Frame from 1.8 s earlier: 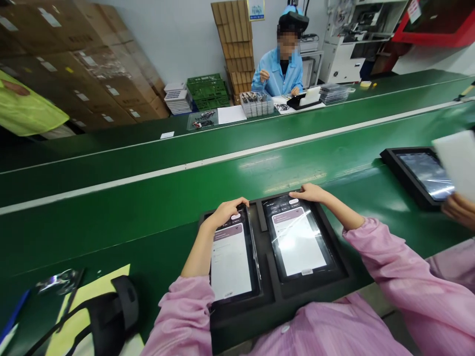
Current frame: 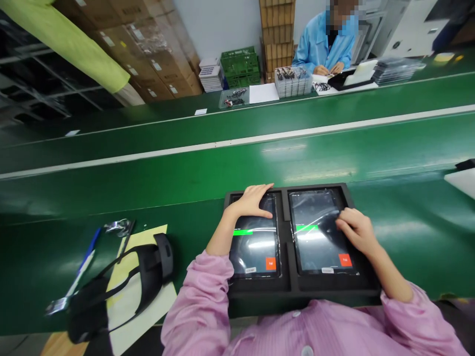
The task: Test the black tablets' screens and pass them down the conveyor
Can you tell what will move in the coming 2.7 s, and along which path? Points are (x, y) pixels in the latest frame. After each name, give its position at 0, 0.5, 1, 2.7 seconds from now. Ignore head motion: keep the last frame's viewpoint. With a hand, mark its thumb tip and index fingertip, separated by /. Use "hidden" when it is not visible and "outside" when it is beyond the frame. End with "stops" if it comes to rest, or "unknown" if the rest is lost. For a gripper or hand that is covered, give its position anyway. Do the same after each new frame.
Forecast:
left hand: (274, 218)/(274, 185) (265, 233)/(272, 191) (273, 223)/(276, 202) (256, 249)/(249, 234)
right hand: (340, 220)/(344, 232) (332, 220)/(321, 225) (344, 212)/(332, 215) (318, 234)/(312, 229)

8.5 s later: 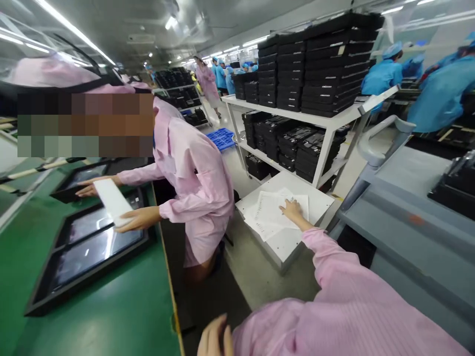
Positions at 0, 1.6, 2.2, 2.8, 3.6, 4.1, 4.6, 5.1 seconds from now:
white printed paper forms: (276, 213) (282, 209) outside hidden hidden hidden hidden hidden
left hand: (236, 299)/(237, 291) (251, 245)/(252, 243) unknown
right hand: (282, 207)/(287, 202) (297, 211)/(293, 208) unknown

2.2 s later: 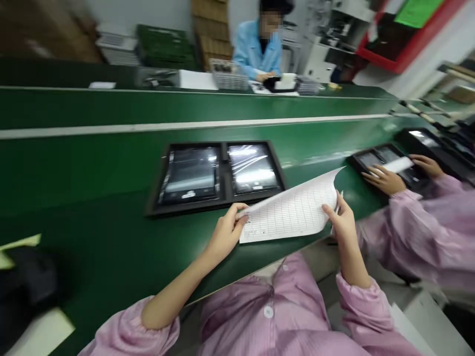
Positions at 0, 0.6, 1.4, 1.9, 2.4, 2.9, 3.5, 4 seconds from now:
white printed paper forms: (291, 212) (242, 189) (223, 176) (228, 174) (227, 176) (225, 176) (226, 183) (225, 183)
left hand: (245, 216)/(247, 211) (207, 202)/(203, 190) (203, 202)/(197, 195) (212, 213)/(213, 209) (212, 214)/(212, 209) (200, 190)/(190, 174) (201, 189)/(204, 179) (200, 188)/(204, 179)

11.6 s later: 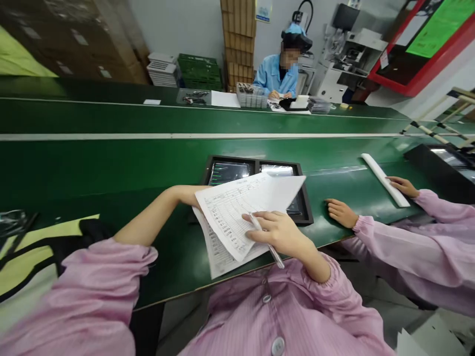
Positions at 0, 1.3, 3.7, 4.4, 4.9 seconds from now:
white printed paper forms: (243, 216) (257, 213) (252, 186) (250, 189) (241, 201)
white pen: (268, 242) (308, 221) (286, 180) (288, 184) (314, 182)
right hand: (250, 232)/(247, 233) (290, 207)/(290, 208) (274, 176)/(277, 176) (274, 175)/(274, 176) (313, 168)/(305, 165)

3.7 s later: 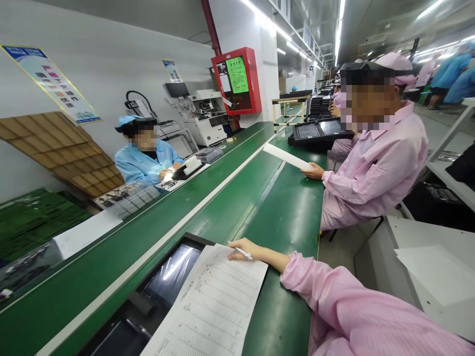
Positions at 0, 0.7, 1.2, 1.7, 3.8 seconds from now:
white printed paper forms: (212, 309) (211, 321) (217, 340) (212, 327) (241, 344)
white pen: (241, 251) (245, 257) (262, 235) outside hidden
right hand: (226, 264)/(230, 257) (224, 271)/(226, 264) (249, 226)/(242, 227) outside unknown

